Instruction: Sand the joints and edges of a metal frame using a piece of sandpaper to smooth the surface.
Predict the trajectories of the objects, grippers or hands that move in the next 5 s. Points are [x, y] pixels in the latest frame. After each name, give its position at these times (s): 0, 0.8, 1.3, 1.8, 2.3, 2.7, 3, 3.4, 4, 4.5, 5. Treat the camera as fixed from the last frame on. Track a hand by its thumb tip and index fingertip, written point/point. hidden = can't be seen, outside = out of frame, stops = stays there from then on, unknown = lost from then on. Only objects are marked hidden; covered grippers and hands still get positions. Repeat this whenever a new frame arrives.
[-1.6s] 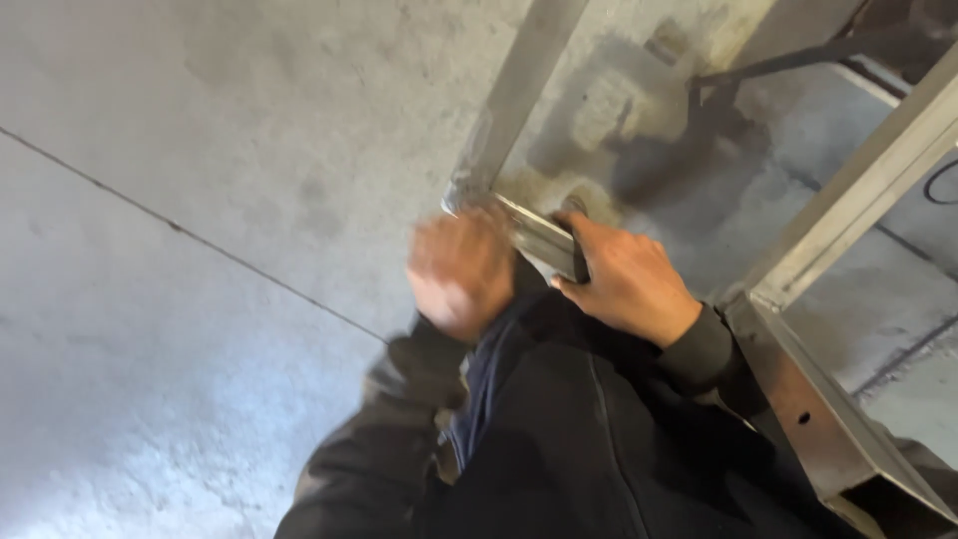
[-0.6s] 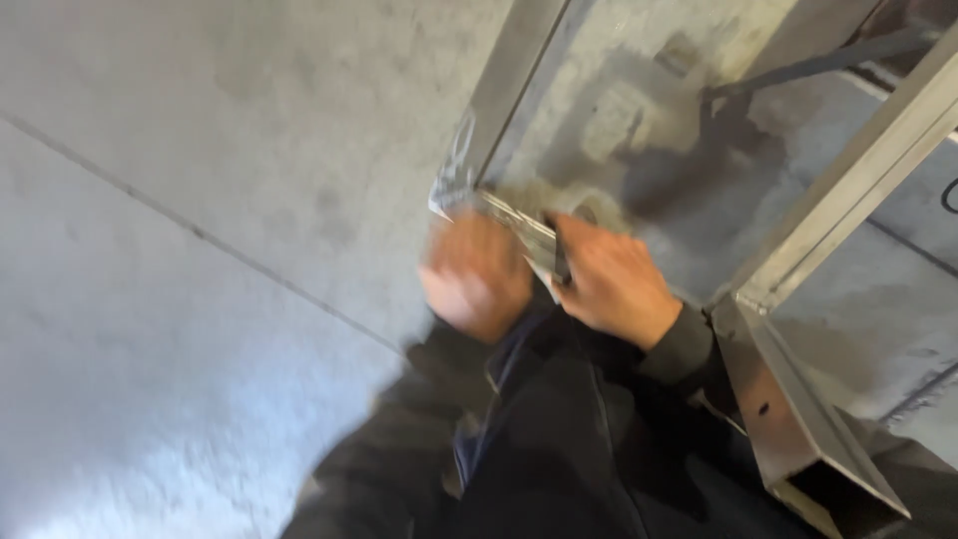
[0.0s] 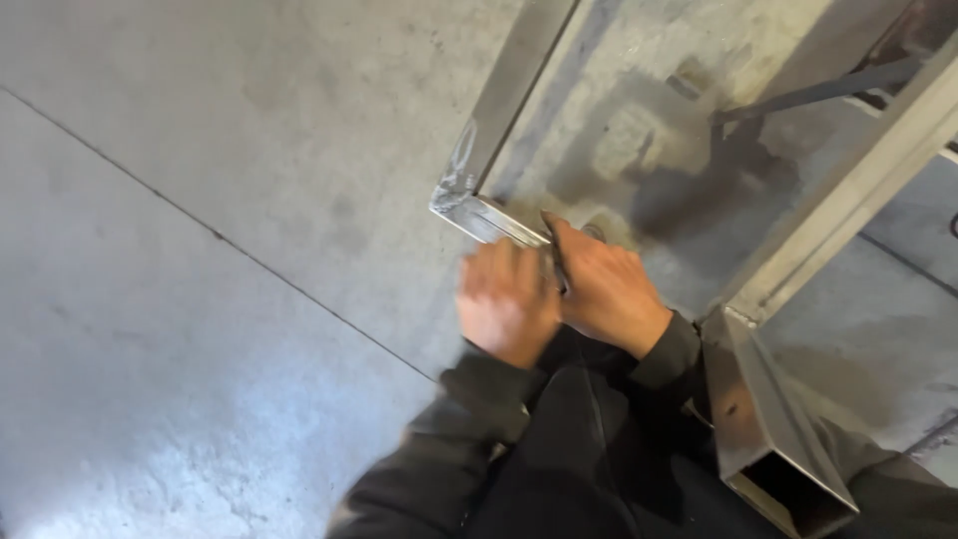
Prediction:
folded dark brown sandpaper: hidden hidden hidden [323, 220] [343, 221] [449, 101] [474, 132] [502, 170] [539, 217] [549, 240] [583, 274]
left hand: [551, 261]/[540, 266] [497, 210]/[479, 188] [524, 245]/[519, 235] [346, 212]/[323, 226] [361, 207]/[356, 210] [469, 119]/[466, 82] [563, 293]/[574, 285] [543, 228]/[541, 223] [535, 235]/[548, 241] [551, 260]/[537, 255] [576, 285]/[580, 290]
right hand: [559, 290]/[553, 226] [559, 292]/[569, 177] [557, 293]/[564, 178] [530, 287]/[566, 211] [489, 208]/[513, 196] [645, 400]/[706, 367] [623, 380]/[698, 382] [524, 231]/[563, 256] [477, 219]/[571, 261] [469, 201]/[570, 229] [460, 192]/[558, 225]

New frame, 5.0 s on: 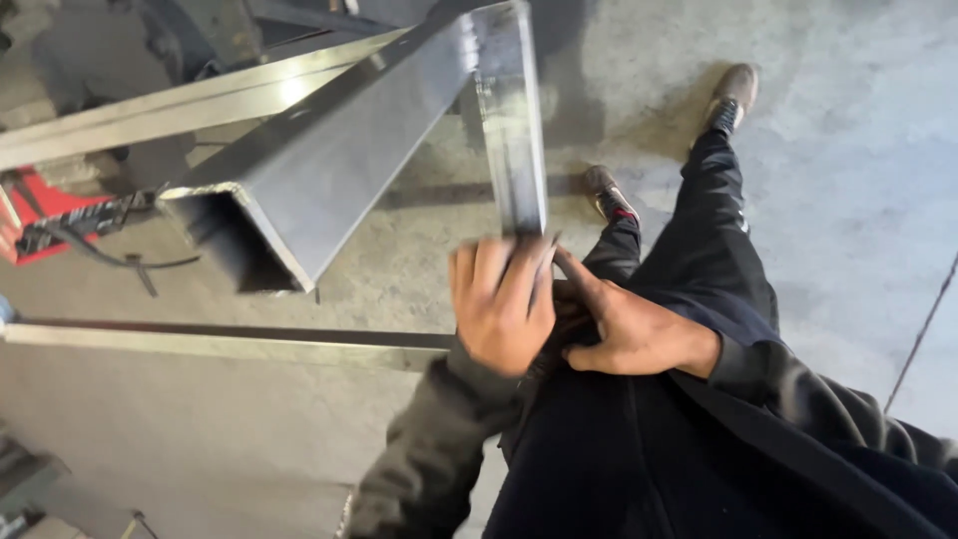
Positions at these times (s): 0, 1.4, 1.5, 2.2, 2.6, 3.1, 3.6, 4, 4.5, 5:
folded dark brown sandpaper: [536, 244] [517, 462] [513, 469] [440, 488] [284, 459] [189, 439] [21, 416] outside outside outside
left hand: [552, 240]/[556, 230] [528, 460]/[519, 448] [528, 470]/[517, 454] [454, 491]/[450, 480] [297, 461]/[294, 453] [199, 442]/[188, 430] [24, 410]/[9, 405] outside outside outside
right hand: [561, 367]/[546, 245] [509, 171]/[514, 163] [519, 106]/[537, 106] [542, 373]/[564, 328] [361, 397]/[357, 367] [210, 370]/[191, 330] [104, 365]/[68, 337] [46, 361]/[42, 313] [60, 348]/[60, 308] [55, 350]/[49, 317]

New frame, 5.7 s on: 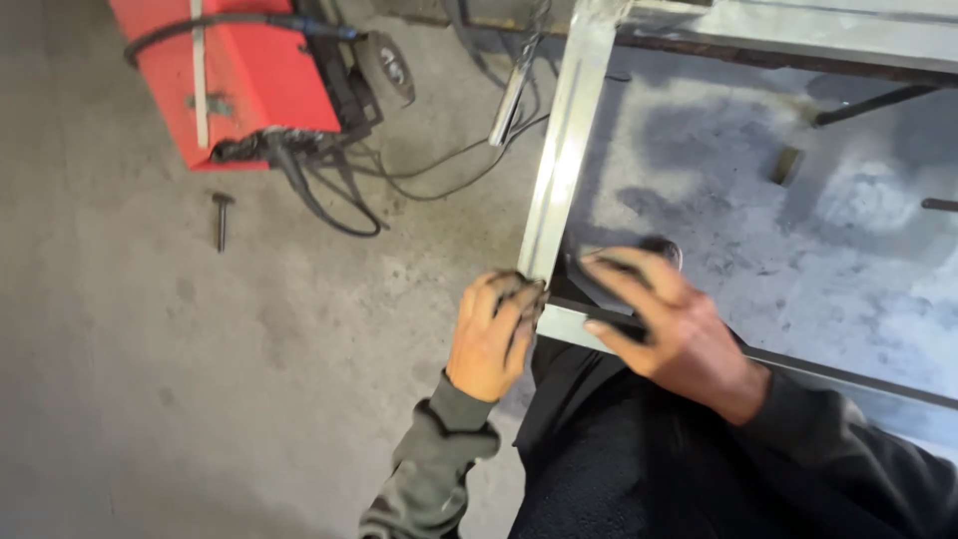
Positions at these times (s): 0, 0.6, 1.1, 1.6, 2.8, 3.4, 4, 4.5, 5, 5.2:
folded dark brown sandpaper: [524, 290] [515, 295] hidden hidden [516, 310] [514, 317] [524, 304] [552, 190] [603, 71] [532, 271]
left hand: [535, 310]/[543, 282] [507, 295]/[518, 273] [498, 306]/[516, 280] unknown
right hand: [592, 324]/[587, 269] [530, 309]/[530, 285] [533, 319]/[536, 295] [580, 258]/[589, 218] [534, 310]/[535, 298] [532, 318]/[534, 307] [549, 297]/[559, 278] [558, 202]/[578, 199] [592, 107]/[609, 102] [550, 255]/[554, 237]

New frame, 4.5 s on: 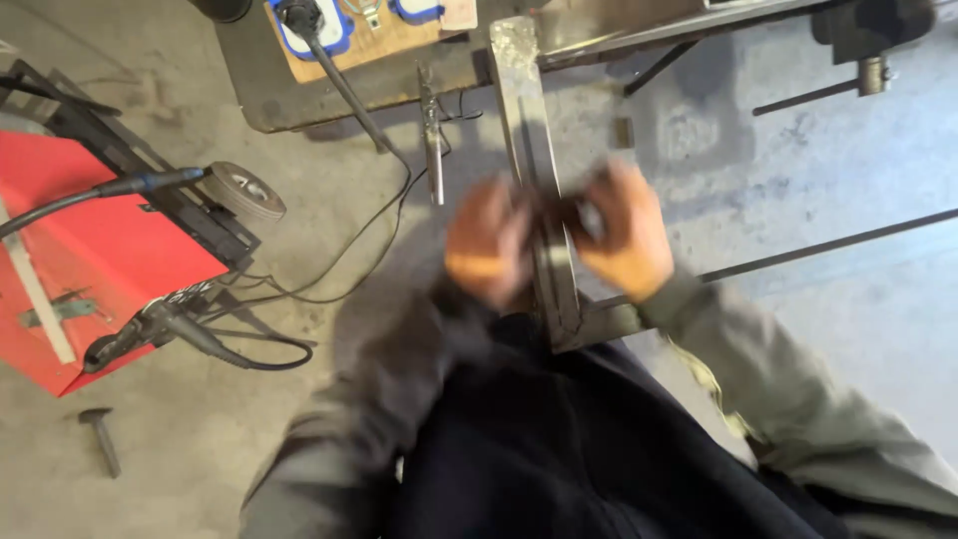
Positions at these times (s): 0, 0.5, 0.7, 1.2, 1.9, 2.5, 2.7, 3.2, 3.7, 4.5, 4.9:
folded dark brown sandpaper: [552, 214] [542, 102] [561, 295] [564, 303] [547, 176] [574, 300] [554, 87] [551, 169] [557, 239] [566, 271] [577, 330]
left hand: [536, 219]/[533, 217] [519, 134]/[518, 102] [533, 291]/[539, 257] [535, 292]/[534, 256] [534, 183]/[523, 158] [546, 305]/[552, 276] [527, 124]/[520, 101] [530, 181]/[527, 158] [544, 229]/[537, 207] [557, 292]/[551, 279] [576, 330]/[574, 319]
right hand: [560, 222]/[580, 211] [551, 132]/[566, 122] [572, 273]/[571, 254] [572, 288]/[567, 267] [558, 184]/[578, 186] [579, 282]/[581, 272] [563, 126]/[587, 133] [566, 166]/[585, 168] [568, 230]/[586, 221] [581, 285]/[581, 276] [588, 311]/[593, 305]

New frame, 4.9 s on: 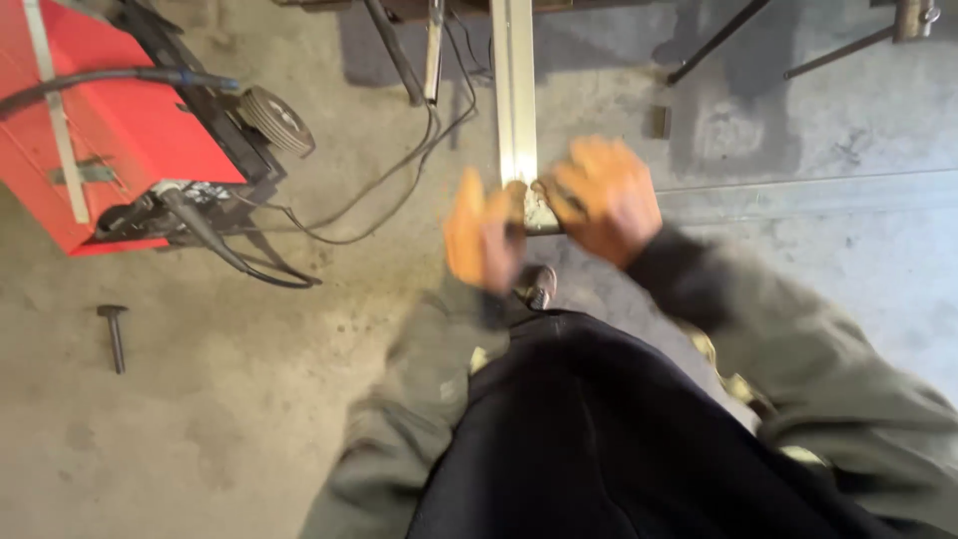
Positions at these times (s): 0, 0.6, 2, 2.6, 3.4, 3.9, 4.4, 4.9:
folded dark brown sandpaper: [527, 199] [494, 332] [335, 80] outside outside outside outside outside
left hand: [524, 194]/[526, 186] [507, 335]/[498, 333] [332, 98]/[343, 86] outside outside outside outside outside
right hand: [542, 182]/[548, 178] [557, 332]/[576, 267] [390, 245]/[399, 225] [552, 101]/[574, 59] outside outside outside outside

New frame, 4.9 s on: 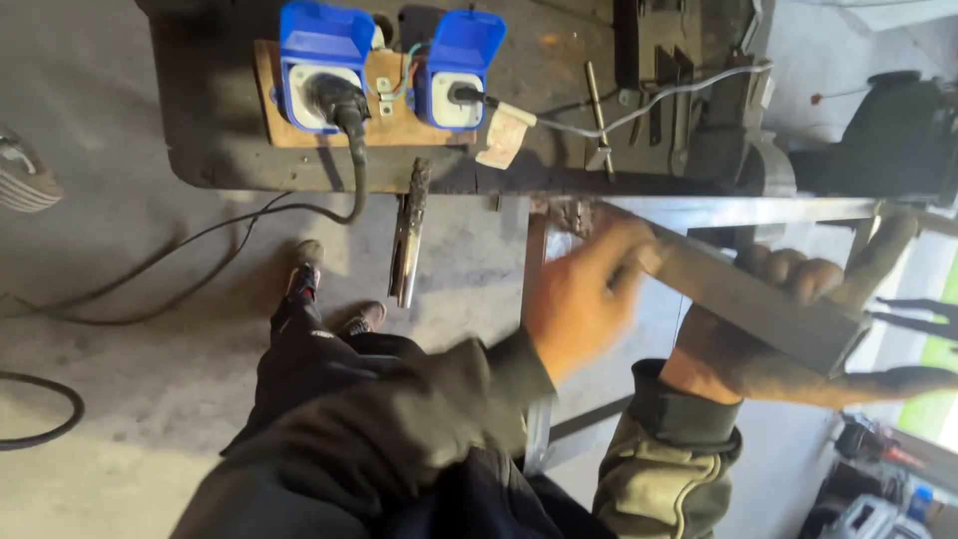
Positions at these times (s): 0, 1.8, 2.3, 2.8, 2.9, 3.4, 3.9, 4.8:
folded dark brown sandpaper: [632, 266] [572, 218] [582, 232] [617, 253] [601, 238] [599, 277] [612, 290] [676, 342]
left hand: [636, 251]/[634, 229] [587, 229]/[567, 224] [592, 240]/[588, 237] [642, 256]/[639, 247] [625, 241]/[620, 227] [621, 276]/[611, 272] [631, 281]/[614, 288] [680, 369]/[686, 327]

